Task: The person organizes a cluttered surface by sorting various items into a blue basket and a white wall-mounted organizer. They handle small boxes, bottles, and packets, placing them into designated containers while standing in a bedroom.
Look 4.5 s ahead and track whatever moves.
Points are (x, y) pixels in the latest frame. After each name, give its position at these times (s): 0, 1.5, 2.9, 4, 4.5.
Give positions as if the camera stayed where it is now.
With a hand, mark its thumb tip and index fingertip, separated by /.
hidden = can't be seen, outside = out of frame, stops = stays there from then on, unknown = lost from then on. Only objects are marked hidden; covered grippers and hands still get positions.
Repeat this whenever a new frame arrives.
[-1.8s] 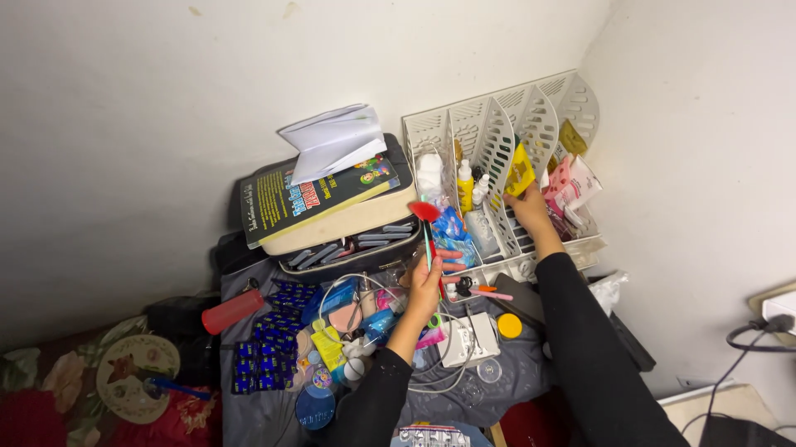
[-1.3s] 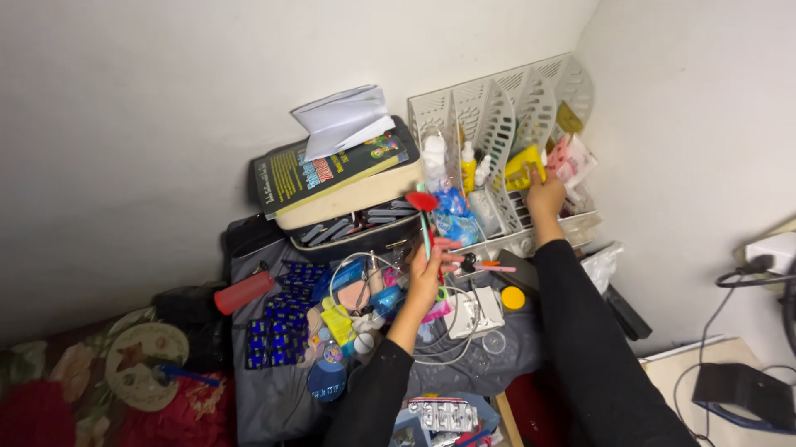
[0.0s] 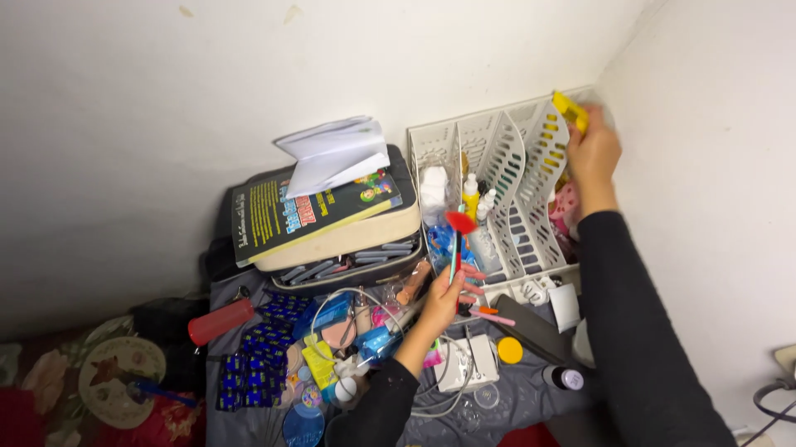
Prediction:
large yellow tube: (571, 112) (581, 145) stops
red makeup brush and mint comb bunch: (456, 248) (443, 270) (433, 329) (364, 325) (349, 358)
beige foundation bottles with rose-gold caps: hidden hidden (362, 294) (314, 347) (312, 377)
left hand: (460, 269)/(473, 271) (444, 297)/(450, 300) (370, 317)/(367, 302) (310, 341)/(314, 318) (312, 371)/(304, 350)
right hand: (575, 125)/(581, 111) (444, 285)/(433, 285) (427, 351)/(424, 342) (376, 350)/(377, 346) (355, 376)/(363, 362)

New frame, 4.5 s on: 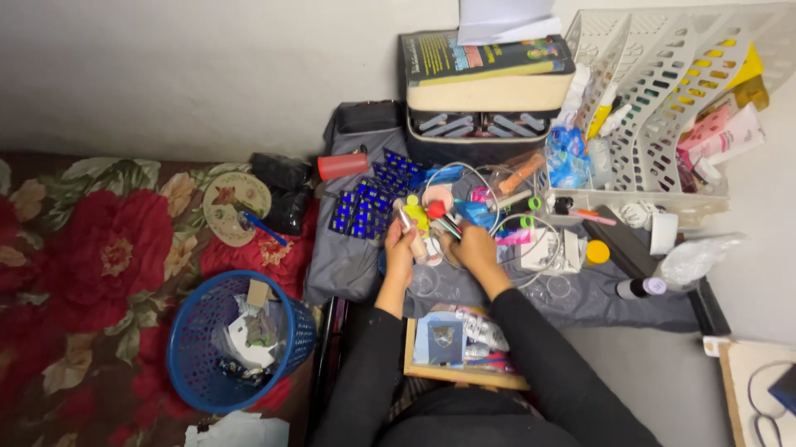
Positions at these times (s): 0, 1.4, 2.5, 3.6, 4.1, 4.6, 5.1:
red makeup brush and mint comb bunch: (448, 223) (702, 155) (676, 149) (614, 183) (655, 159) (647, 150) (618, 178)
beige foundation bottles with rose-gold caps: (410, 233) (654, 157) (655, 168) (512, 189) (504, 197) (496, 198) (529, 172)
left hand: (414, 227)/(408, 211) (657, 164)/(665, 148) (644, 175)/(657, 160) (502, 176)/(500, 168) (495, 182)/(493, 174) (487, 184)/(486, 174) (529, 168)/(524, 153)
right hand: (450, 239)/(458, 231) (651, 177)/(670, 161) (651, 179)/(668, 164) (602, 185)/(587, 185) (628, 157)/(633, 175) (617, 152)/(633, 169) (593, 180)/(606, 188)

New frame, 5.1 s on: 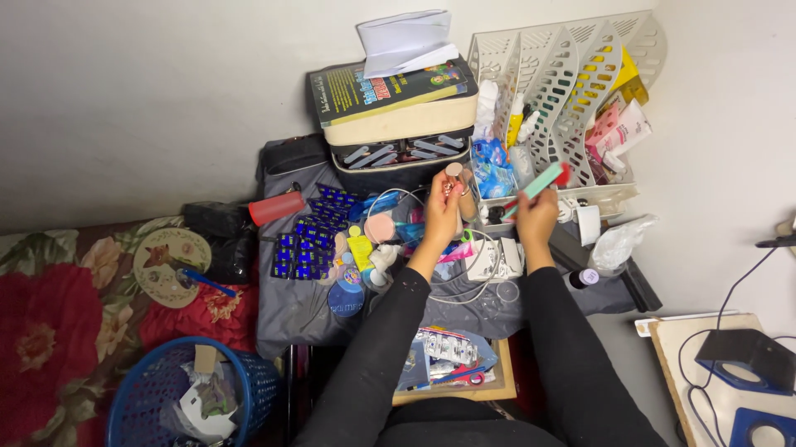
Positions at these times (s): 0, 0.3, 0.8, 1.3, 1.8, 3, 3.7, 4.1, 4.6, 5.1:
red makeup brush and mint comb bunch: (540, 185) (538, 192) (543, 201) stops
beige foundation bottles with rose-gold caps: (460, 190) (463, 193) (523, 205) (568, 182) (573, 145) (541, 177) stops
small jar with yellow lid: (534, 253) (534, 253) (534, 253) (534, 253) (534, 253) (534, 253) (534, 253) (550, 254) (514, 260) (535, 259)
left hand: (460, 186)/(454, 172) (462, 188)/(458, 173) (525, 198)/(523, 181) (528, 167)/(525, 146) (539, 131)/(546, 103) (526, 170)/(548, 139) (461, 220)/(464, 203) (472, 247)/(478, 229) (498, 256)/(507, 252) (430, 244)/(431, 236)
right hand: (519, 189)/(532, 195) (517, 201)/(540, 205) (515, 217)/(533, 187) (565, 196)/(609, 153) (568, 154)/(586, 133) (567, 192)/(566, 153) (563, 249)/(555, 230) (549, 267)/(559, 239) (513, 275)/(522, 247) (535, 263)/(542, 247)

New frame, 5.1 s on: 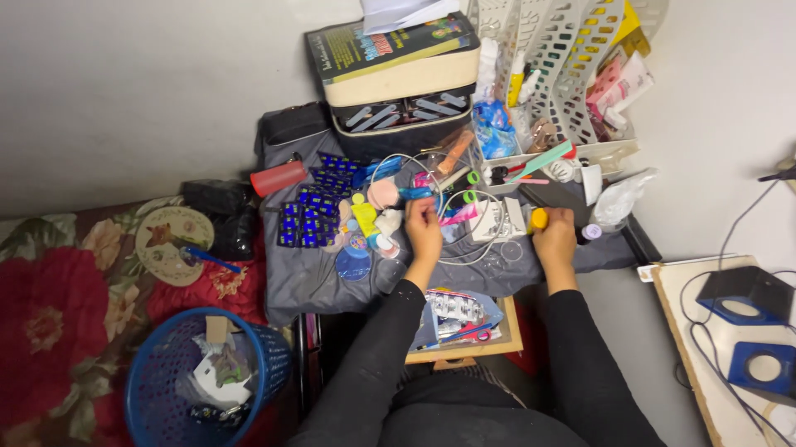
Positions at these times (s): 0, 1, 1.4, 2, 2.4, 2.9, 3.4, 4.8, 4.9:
pink wipes packet: (458, 217) (425, 200) (429, 215) (386, 210) (359, 259) (324, 252) (410, 188) (428, 200) (428, 200)
left hand: (433, 209)/(434, 202) (420, 209)/(406, 194) (396, 196)/(386, 183) (346, 233)/(342, 218) (340, 259)/(333, 247) (307, 254)/(297, 246) (303, 242)/(294, 238) (300, 226)/(307, 214) (303, 227)/(306, 215)
right hand: (537, 224)/(544, 207) (470, 193)/(465, 177) (474, 192)/(483, 178) (436, 197)/(449, 178) (390, 258)/(394, 236) (356, 270)/(352, 253) (410, 214)/(450, 193) (321, 224)/(322, 206) (313, 230)/(316, 206)

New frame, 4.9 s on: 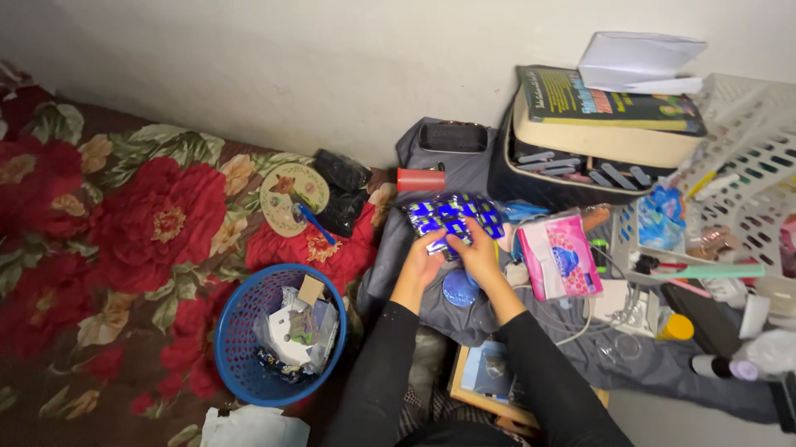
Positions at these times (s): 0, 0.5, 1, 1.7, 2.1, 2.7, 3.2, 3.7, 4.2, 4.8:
strip of blue sachets: (451, 222) (484, 230) (579, 367) (582, 377) (580, 388) (582, 373) (574, 376) stops
small yellow tube with blue cap: (486, 250) (486, 250) (486, 250) (486, 250) (486, 250) (486, 250) (486, 250) (486, 250) (486, 266) (524, 245)
left hand: (441, 231)/(446, 220) (487, 241)/(463, 201) (565, 366)/(573, 347) (562, 400)/(577, 375) (553, 402)/(575, 374) (563, 378)/(570, 353) (503, 313)/(510, 308) (477, 279)/(464, 256) (487, 247)/(488, 237) (498, 244)/(496, 223)
right hand: (450, 237)/(460, 216) (483, 257)/(495, 219) (572, 372)/(575, 355) (581, 391)/(601, 389) (591, 388)/(604, 378) (594, 375)/(612, 371) (534, 328)/(545, 314) (518, 318)/(515, 314) (507, 270)/(502, 263) (530, 262)/(532, 256)

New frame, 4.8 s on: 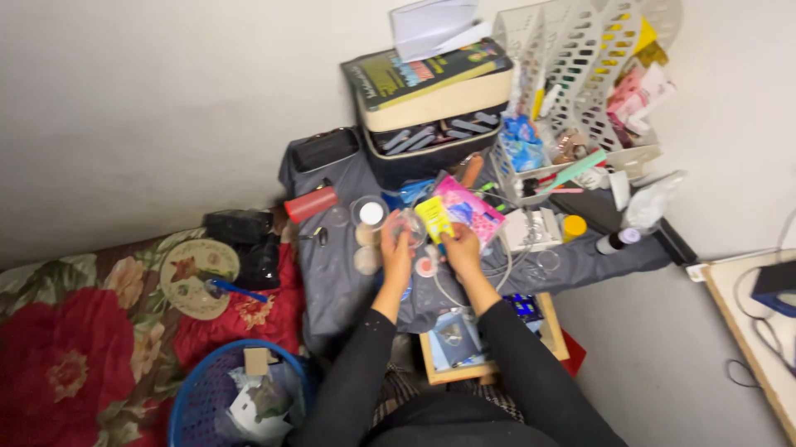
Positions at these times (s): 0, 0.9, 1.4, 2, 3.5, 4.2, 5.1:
small yellow tube with blue cap: (435, 220) (644, 122) (649, 133) stops
clear round hinged compact case: (383, 220) (517, 149) (512, 155) (432, 234) (337, 290) stops
round beige powder pan: (366, 261) (366, 261) (366, 261) (366, 261) (368, 261) (378, 249) hidden
left hand: (406, 234)/(396, 216) (535, 168)/(528, 156) (516, 166)/(496, 152) (429, 236)/(418, 215) (366, 272)/(356, 244) (372, 241)/(349, 232) (414, 243)/(408, 230)
right hand: (442, 234)/(442, 228) (648, 113)/(663, 110) (569, 160)/(570, 152) (439, 230)/(430, 216) (384, 254)/(381, 245) (378, 238)/(390, 227) (509, 224)/(510, 216)

